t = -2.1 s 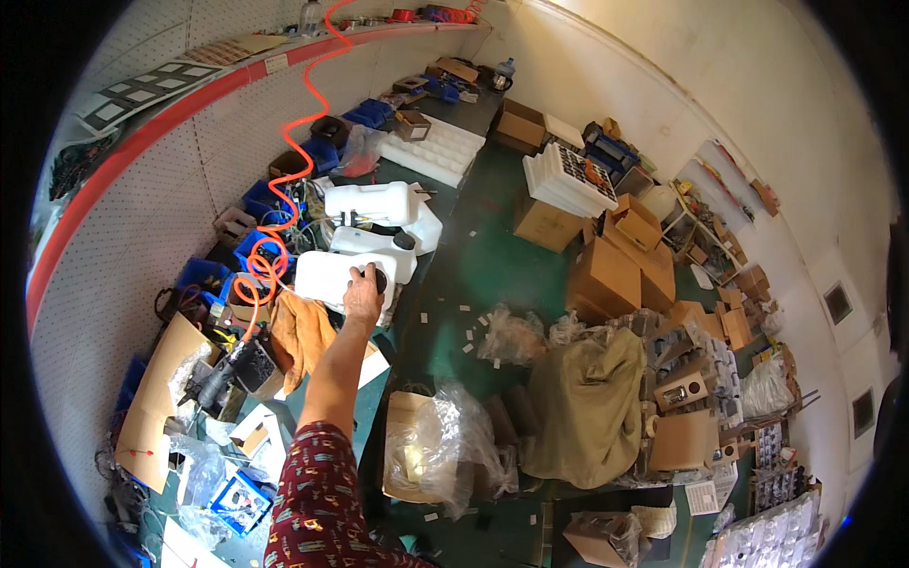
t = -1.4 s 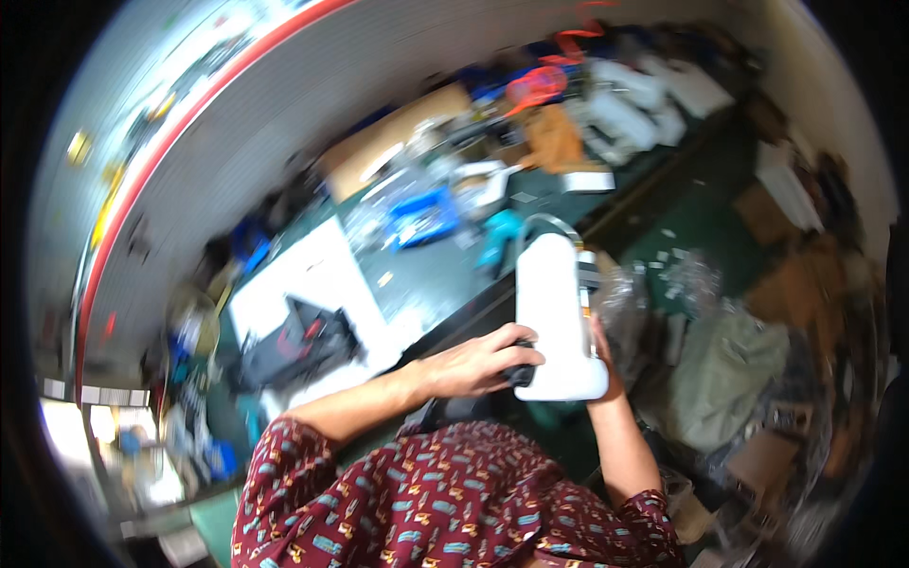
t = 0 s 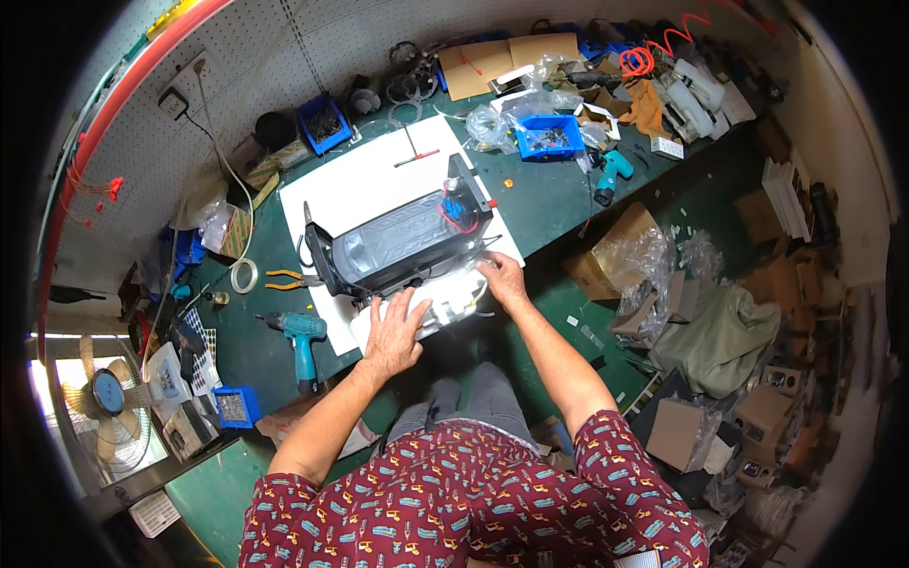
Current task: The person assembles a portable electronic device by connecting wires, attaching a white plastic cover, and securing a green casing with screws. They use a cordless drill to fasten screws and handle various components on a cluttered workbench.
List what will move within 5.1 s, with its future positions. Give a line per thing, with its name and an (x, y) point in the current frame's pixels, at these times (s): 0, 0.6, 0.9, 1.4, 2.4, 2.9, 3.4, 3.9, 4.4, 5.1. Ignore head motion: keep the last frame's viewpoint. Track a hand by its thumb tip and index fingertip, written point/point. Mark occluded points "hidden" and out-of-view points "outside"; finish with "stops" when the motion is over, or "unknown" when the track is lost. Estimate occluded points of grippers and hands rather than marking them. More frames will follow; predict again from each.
white plastic tank with black cap and hose: (426, 307) (422, 310) (420, 312) (415, 312) (426, 310) (424, 314) (419, 308) (420, 320) (414, 332) (332, 296)
left hand: (416, 344)/(423, 302) (443, 330)/(428, 295) (440, 321)/(432, 302) (437, 320)/(430, 303) (440, 337)/(423, 283) (438, 339)/(422, 286) (411, 344)/(401, 293) (381, 321)/(371, 306) (382, 344)/(357, 336) (304, 276)/(274, 246)
right hand: (474, 266)/(483, 252) (490, 262)/(484, 269) (475, 274)/(467, 281) (441, 307)/(439, 296) (475, 313)/(472, 302) (468, 318)/(469, 306) (469, 313)/(470, 302) (474, 325)/(477, 314) (482, 338)/(481, 326) (450, 253)/(432, 244)

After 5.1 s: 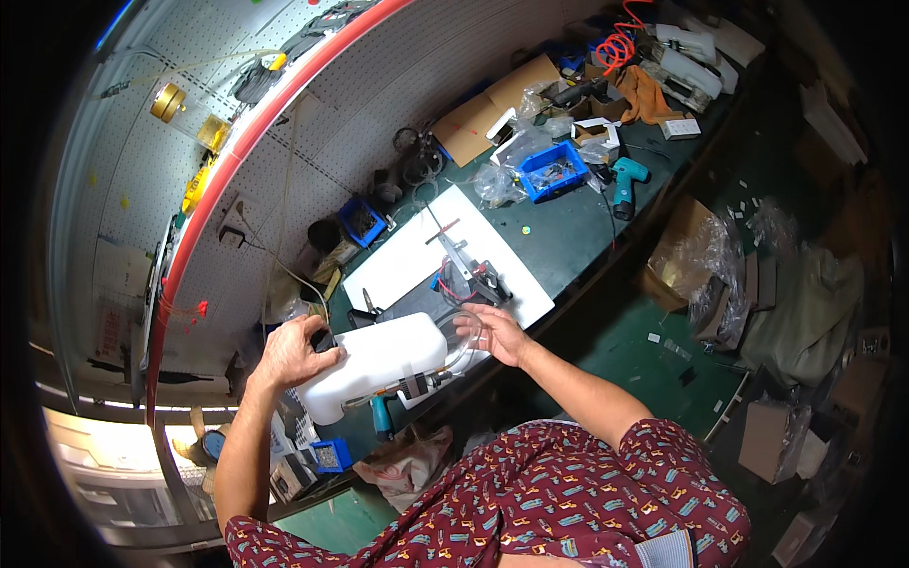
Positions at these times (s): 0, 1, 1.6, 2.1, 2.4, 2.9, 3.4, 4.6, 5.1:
white plastic tank with black cap and hose: (374, 364) (405, 293) (404, 285) (413, 294) (418, 293) (418, 294) (422, 294) (422, 303) (422, 303)
left hand: (339, 354)/(322, 335) (378, 289)/(361, 266) (383, 287)/(364, 271) (388, 310)/(369, 292) (389, 309)/(371, 291) (388, 310)/(372, 293) (387, 324)/(367, 296) (499, 354)/(509, 360) (491, 347)/(498, 355)
right hand: (478, 311)/(464, 306) (511, 316)/(518, 308) (513, 301)/(529, 278) (514, 306)/(509, 305) (499, 298)/(498, 303) (498, 309)/(496, 308) (495, 322)/(494, 322) (520, 326)/(513, 327) (505, 332)/(513, 319)

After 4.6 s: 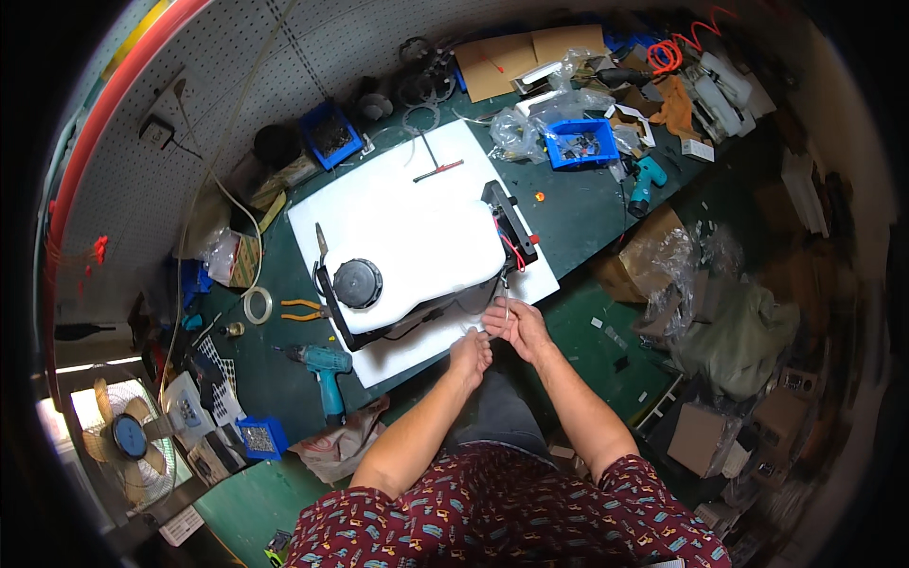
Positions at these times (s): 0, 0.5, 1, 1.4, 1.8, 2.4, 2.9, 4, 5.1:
left hand: (472, 327)/(484, 336) (464, 318)/(473, 329) (466, 312)/(478, 314) (458, 303)/(469, 305) (454, 297)/(462, 302) (449, 301)/(456, 303) (466, 301)/(472, 304) (451, 301)/(450, 297) (365, 309)/(358, 261)
right hand: (509, 301)/(496, 300) (495, 307)/(502, 293) (465, 318)/(469, 312) (483, 326)/(475, 317) (485, 329)/(478, 317) (488, 326)/(479, 315) (503, 323)/(496, 314) (498, 298)/(493, 297) (494, 285)/(490, 282)

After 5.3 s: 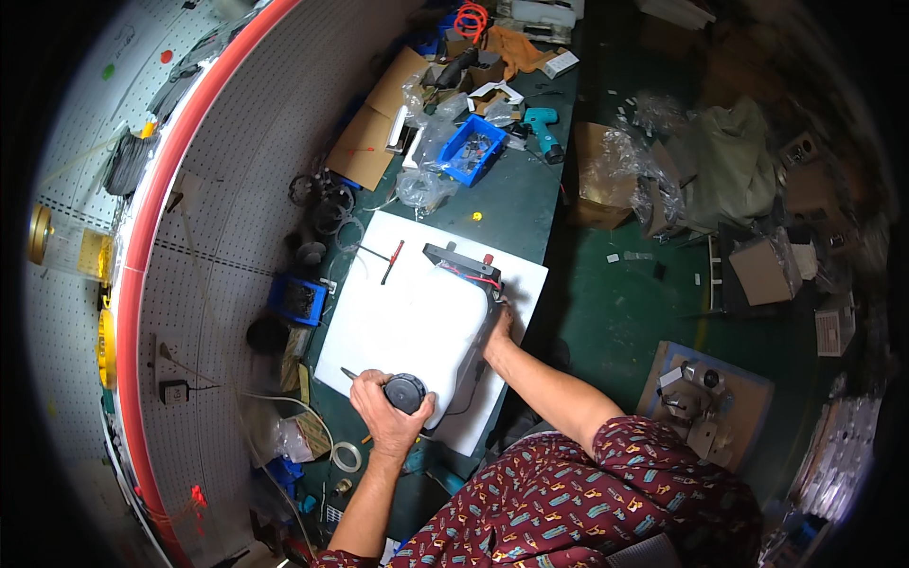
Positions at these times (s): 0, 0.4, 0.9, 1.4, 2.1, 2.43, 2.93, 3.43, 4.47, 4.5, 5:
left hand: (427, 399)/(390, 381) (433, 398)/(392, 368) (415, 424)/(372, 395) (468, 409)/(472, 404) (451, 395)/(461, 392) (435, 397)/(450, 392) (446, 392)/(467, 386) (503, 450)/(503, 449) (686, 383)/(686, 376) (685, 391)/(686, 383) (672, 493)/(670, 488)
right hand: (494, 296)/(479, 299) (492, 280)/(479, 281) (517, 317)/(512, 320) (478, 364)/(479, 359) (460, 354)/(456, 347) (436, 362)/(435, 359) (444, 366)/(442, 359) (593, 352)/(597, 361) (522, 415)/(517, 409) (521, 424)/(517, 418) (548, 530)/(543, 528)

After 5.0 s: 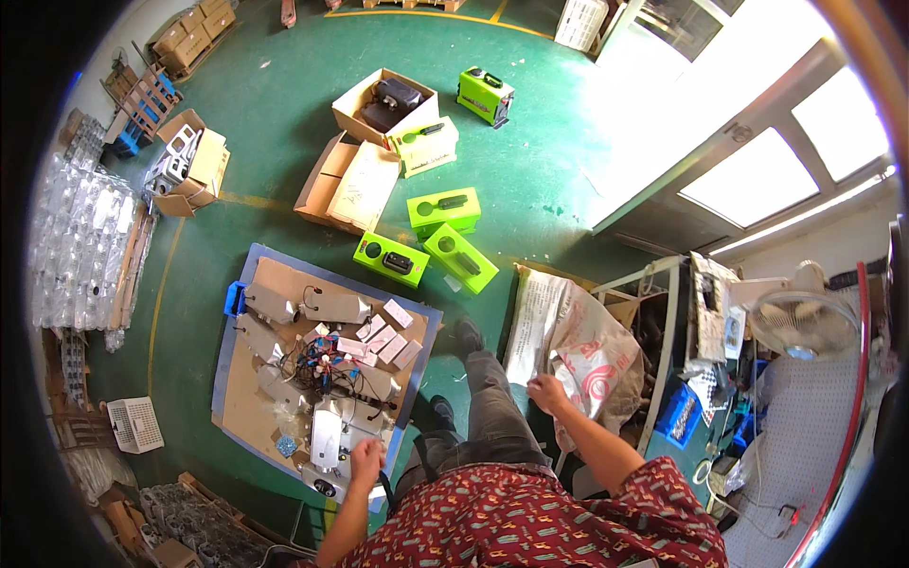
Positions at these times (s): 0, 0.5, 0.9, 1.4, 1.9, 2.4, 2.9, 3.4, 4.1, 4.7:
lime green casing with black handle: (460, 258) (460, 258) (469, 272) (561, 353) outside outside hidden outside (598, 549) (590, 547)
left hand: (376, 446)/(380, 451) (394, 498)/(400, 508) (382, 483)/(387, 492) (469, 317)/(471, 298) (631, 541)/(613, 546) outside outside outside (639, 558)/(633, 546) (636, 558)/(630, 548)
right hand: (526, 390)/(527, 385) (463, 299)/(461, 291) (474, 295)/(473, 289) (560, 375)/(574, 361) outside outside unknown

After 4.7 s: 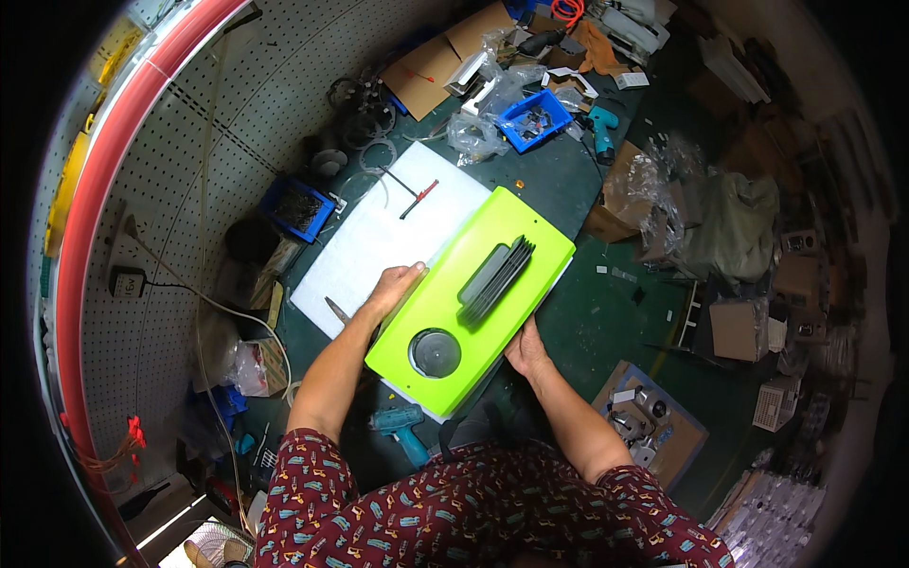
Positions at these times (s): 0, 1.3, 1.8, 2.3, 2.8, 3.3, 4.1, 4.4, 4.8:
teal cordless drill with black chuck: (401, 425) (401, 425) hidden hidden hidden hidden (396, 419) (394, 413) (351, 468)
small screw: hidden hidden hidden hidden hidden (567, 143) (574, 196) (576, 227) (579, 281)
left hand: (420, 265)/(422, 282) (470, 320)/(440, 252) (456, 323)/(448, 315) (470, 319)/(458, 309) (481, 317)/(457, 306) (367, 463)/(387, 471) (426, 433)/(390, 435) (419, 428)/(387, 428) (381, 455)/(359, 454)
right hand: (528, 304)/(499, 300) (528, 208)/(512, 193) (503, 221)/(483, 216) (509, 229)/(480, 211) (503, 200)/(498, 196) (562, 149)/(561, 147) (572, 185)/(578, 187) (582, 204)/(581, 207) (588, 273)/(579, 272)

